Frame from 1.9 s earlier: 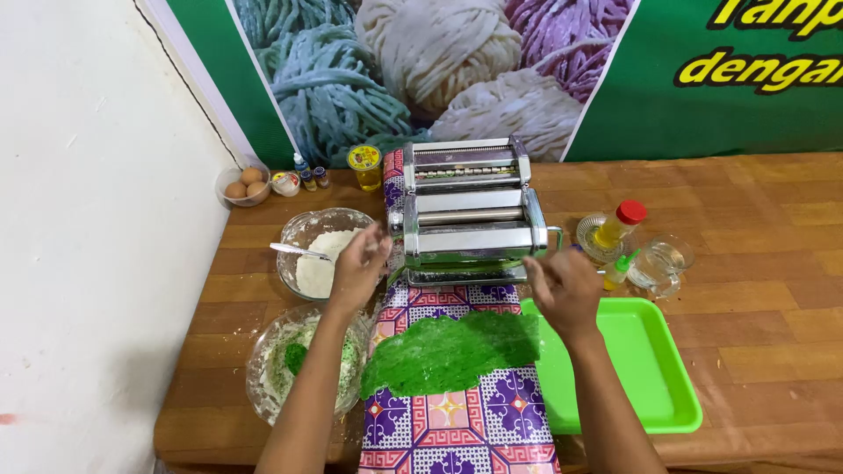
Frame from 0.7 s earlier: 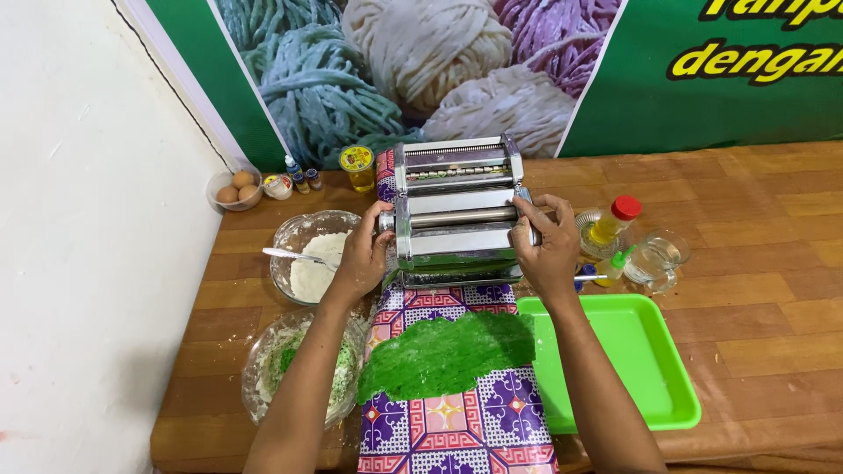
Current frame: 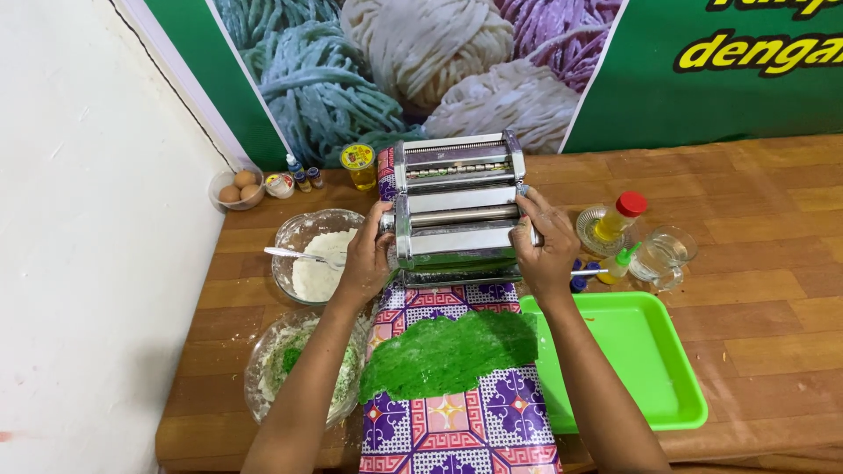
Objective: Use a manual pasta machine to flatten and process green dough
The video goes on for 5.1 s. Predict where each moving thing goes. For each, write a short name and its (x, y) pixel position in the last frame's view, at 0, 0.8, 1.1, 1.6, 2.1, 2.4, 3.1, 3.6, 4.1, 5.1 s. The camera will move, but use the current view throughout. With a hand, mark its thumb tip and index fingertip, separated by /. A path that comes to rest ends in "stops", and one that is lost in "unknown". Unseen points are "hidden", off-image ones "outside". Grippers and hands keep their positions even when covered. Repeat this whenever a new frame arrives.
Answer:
green dough sheet: (449, 354) (449, 354) (449, 354) (449, 354) (457, 369) (458, 370) (463, 352) (480, 329) (460, 287) (473, 287)
pasta machine crank handle: (581, 273) (581, 273) (581, 273) (581, 273) (581, 273) (581, 273) (581, 273) (581, 273) (562, 250) (546, 231)
left hand: (389, 232)/(391, 203) (385, 239)/(384, 199) (388, 254)/(379, 209) (396, 277)/(403, 254) (502, 344)/(508, 305) (499, 359)/(483, 348) (490, 320)/(489, 317) (481, 301)/(480, 299) (464, 258)/(462, 246) (475, 275)/(474, 265)
right hand: (522, 218)/(516, 197) (527, 234)/(526, 211) (535, 285)/(527, 297) (526, 331)/(524, 321) (521, 335)/(526, 334) (503, 329)/(512, 329) (488, 338)/(486, 317) (526, 246)/(508, 241) (494, 212)/(474, 208) (546, 255)/(547, 246)

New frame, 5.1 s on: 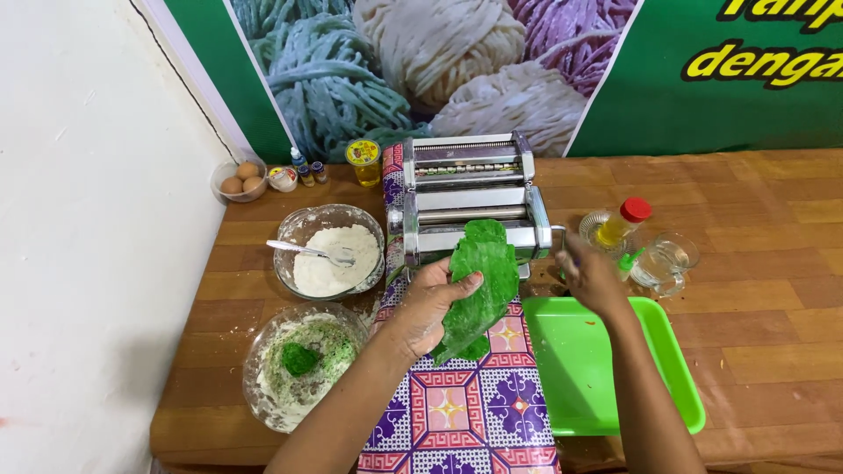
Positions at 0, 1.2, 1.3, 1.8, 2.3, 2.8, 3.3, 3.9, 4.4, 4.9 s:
pasta machine crank handle: (560, 233) (591, 275) (594, 273) (608, 256) (609, 206) (595, 177) (577, 175) (562, 227) (568, 264) (587, 273)
left hand: (484, 275)/(483, 266) (490, 290)/(492, 270) (491, 293)/(491, 271) (482, 296)/(483, 274) (481, 294)/(486, 282) (487, 305)/(491, 286) (489, 302)/(495, 292) (480, 299)/(486, 292) (483, 307)/(489, 296) (472, 317)/(484, 291)
right hand: (552, 258)/(552, 249) (624, 309)/(607, 306) (627, 306)/(617, 302) (651, 268)/(643, 265) (664, 174)/(644, 177) (633, 126)/(618, 127) (602, 139)/(589, 120) (561, 227)/(558, 216) (578, 289)/(573, 285) (627, 309)/(607, 304)

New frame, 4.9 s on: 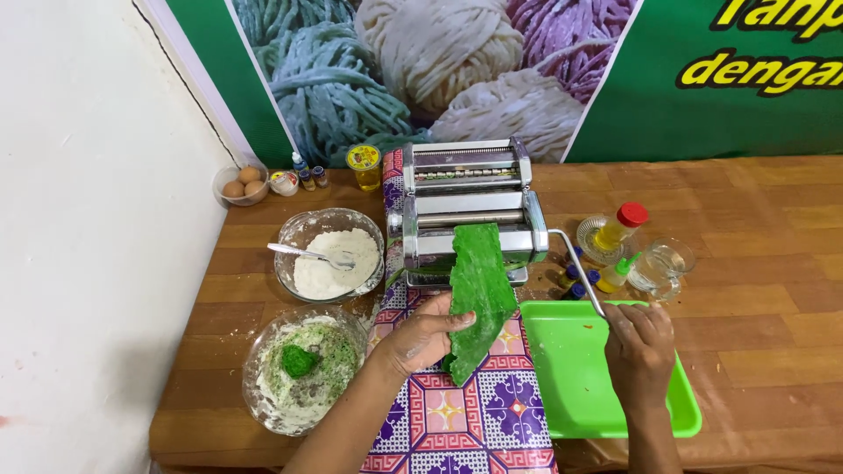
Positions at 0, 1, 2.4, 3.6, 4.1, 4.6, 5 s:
pasta machine crank handle: (582, 275) (608, 228) (563, 187) (564, 265) (581, 274) (595, 266) (601, 252)
left hand: (469, 319)/(481, 293) (463, 321)/(477, 293) (460, 312)/(477, 285) (448, 293)/(469, 272) (437, 293)/(465, 278) (441, 308)/(439, 294) (449, 317)/(470, 289)
right hand: (622, 311)/(602, 306) (662, 208)/(642, 209) (575, 161)/(561, 154) (577, 297)/(568, 295) (620, 312)/(598, 310) (643, 292)/(629, 286) (650, 257)/(640, 254)

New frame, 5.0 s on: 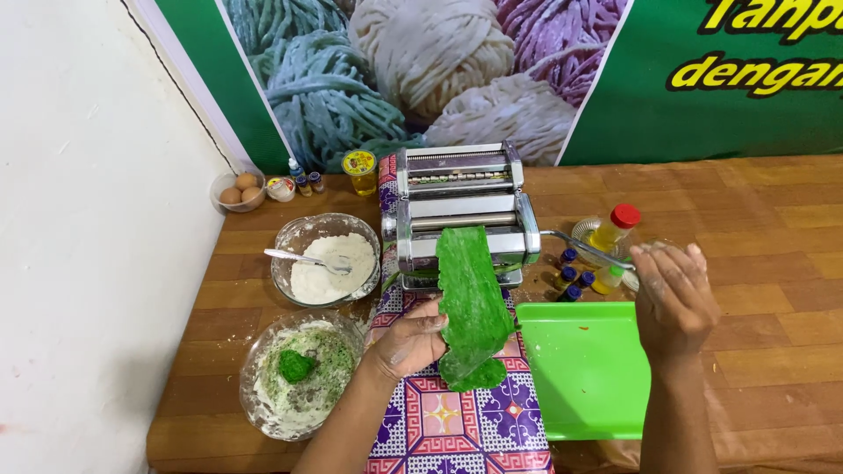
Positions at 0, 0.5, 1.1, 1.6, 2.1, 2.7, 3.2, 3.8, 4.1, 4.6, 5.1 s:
pasta machine crank handle: (594, 253) (595, 217) (577, 185) (554, 192) (548, 229) (555, 261) (572, 276) (589, 267) (593, 252) (590, 220) (580, 192)
left hand: (445, 320)/(466, 292) (444, 321)/(452, 304) (432, 322)/(452, 302) (439, 317)/(452, 301) (428, 322)/(442, 309) (424, 324)/(439, 308) (420, 323)/(426, 321) (420, 314)/(454, 304) (417, 307)/(449, 297) (413, 307)/(434, 304) (405, 305)/(431, 305)
right hand: (642, 258)/(632, 254) (642, 197)/(625, 189) (614, 147)/(594, 133) (564, 168)/(553, 156) (552, 218)/(542, 218) (569, 292)/(560, 287) (612, 317)/(593, 313) (641, 289)/(620, 286) (647, 260)/(628, 256) (649, 205)/(622, 192) (632, 156)/(602, 137)

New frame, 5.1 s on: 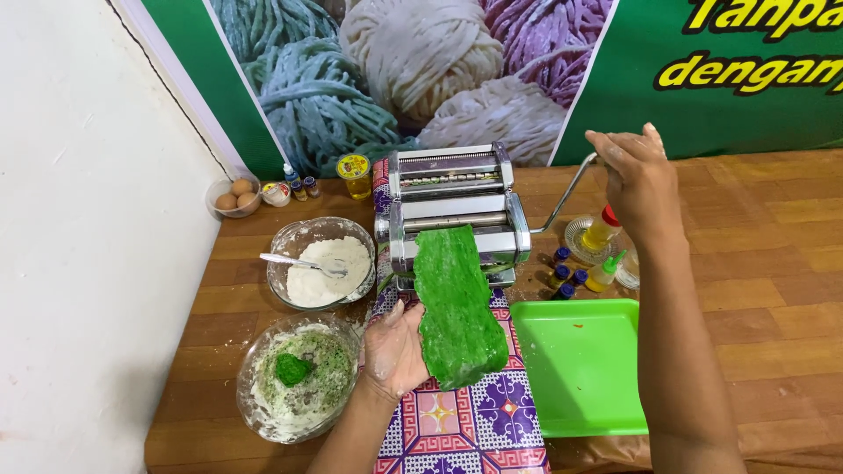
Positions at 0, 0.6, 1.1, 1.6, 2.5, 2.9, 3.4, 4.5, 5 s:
green dough sheet: (457, 305) (452, 303) (447, 302) (444, 301) (445, 303) (444, 304) (446, 299) (440, 293) (438, 288)
pasta machine crank handle: (569, 191) (543, 194) (539, 233) (549, 262) (576, 257) (579, 231) (571, 192) (536, 229) (543, 253)
left hand: (399, 306)/(426, 306) (392, 307)/(445, 297) (387, 312)/(437, 299) (388, 329)/(408, 311) (416, 318)/(398, 302) (425, 320)/(428, 295) (426, 322)/(427, 300) (428, 314)/(429, 291) (423, 308)/(424, 291)
right hand: (618, 155)/(589, 136) (563, 169)/(535, 159) (541, 256)/(547, 251) (560, 295)/(555, 290) (622, 279)/(608, 274) (644, 227)/(611, 217) (611, 153)/(590, 139) (544, 226)/(530, 212) (546, 277)/(547, 276)

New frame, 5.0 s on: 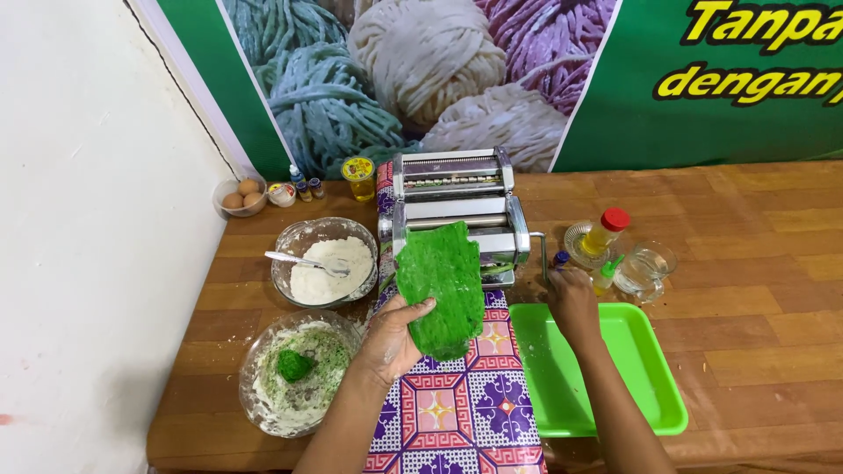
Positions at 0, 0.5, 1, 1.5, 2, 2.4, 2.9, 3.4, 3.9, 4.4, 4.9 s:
pasta machine crank handle: (544, 257) (554, 269) (566, 269) (578, 256) (579, 236) (577, 212) (566, 192) (554, 185) (539, 213) (539, 251) (551, 265)
left hand: (426, 307)/(428, 291) (426, 305)/(428, 290) (431, 300)/(414, 283) (434, 299)/(422, 288) (434, 300)/(422, 281) (435, 301)/(404, 292) (434, 300)/(434, 285) (434, 298)/(433, 286) (432, 295)/(430, 284) (427, 294)/(426, 284) (443, 286)/(447, 275)
right hand: (547, 281)/(547, 280) (572, 306)/(564, 304) (600, 308)/(591, 300) (622, 273)/(607, 272) (644, 250)/(608, 228) (618, 194)/(603, 186) (606, 157)/(578, 144) (583, 150)/(555, 136) (542, 195)/(531, 192) (538, 277)/(542, 264) (565, 306)/(563, 302)

